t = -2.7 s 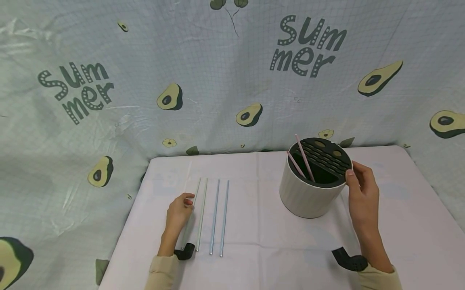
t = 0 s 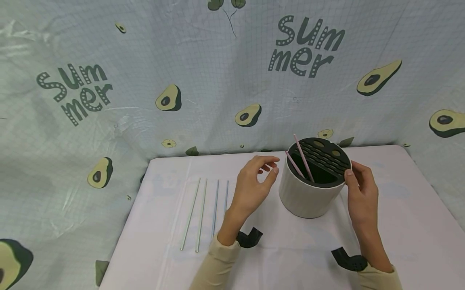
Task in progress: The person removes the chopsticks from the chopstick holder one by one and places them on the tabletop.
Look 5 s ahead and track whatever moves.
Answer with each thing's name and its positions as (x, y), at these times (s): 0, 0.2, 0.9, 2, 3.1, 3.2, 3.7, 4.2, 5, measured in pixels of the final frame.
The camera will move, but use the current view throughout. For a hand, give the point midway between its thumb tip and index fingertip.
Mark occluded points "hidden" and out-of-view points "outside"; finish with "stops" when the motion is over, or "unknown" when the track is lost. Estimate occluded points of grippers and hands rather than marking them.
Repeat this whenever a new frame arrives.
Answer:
pink chopstick: (296, 166) (296, 166) (297, 167) (302, 153) (265, 128) (267, 134) (256, 156) (253, 178) (240, 205)
left hand: (275, 165) (281, 166) (297, 173) (299, 152) (264, 126) (263, 127) (253, 142) (250, 163) (236, 192)

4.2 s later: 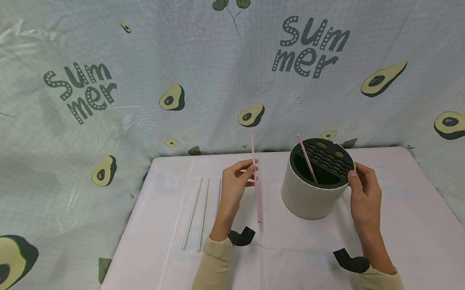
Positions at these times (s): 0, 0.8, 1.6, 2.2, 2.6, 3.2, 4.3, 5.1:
pink chopstick: (256, 178) (242, 205) (241, 213) (242, 216) stops
left hand: (253, 164) (239, 192) (237, 200) (238, 202) (238, 203) (243, 198) (291, 163) (305, 161)

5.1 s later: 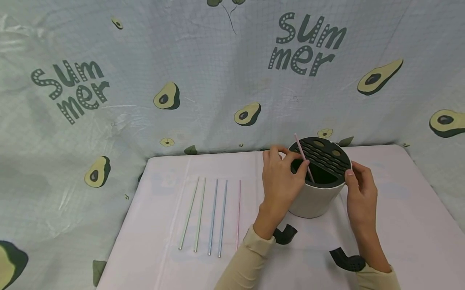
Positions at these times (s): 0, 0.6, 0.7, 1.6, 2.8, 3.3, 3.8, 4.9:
pink chopstick: (304, 160) (309, 155) (311, 154) (305, 133) (259, 176) (253, 199) (250, 209) (251, 219)
left hand: (302, 160) (307, 152) (309, 149) (305, 135) (257, 161) (252, 181) (248, 192) (244, 204)

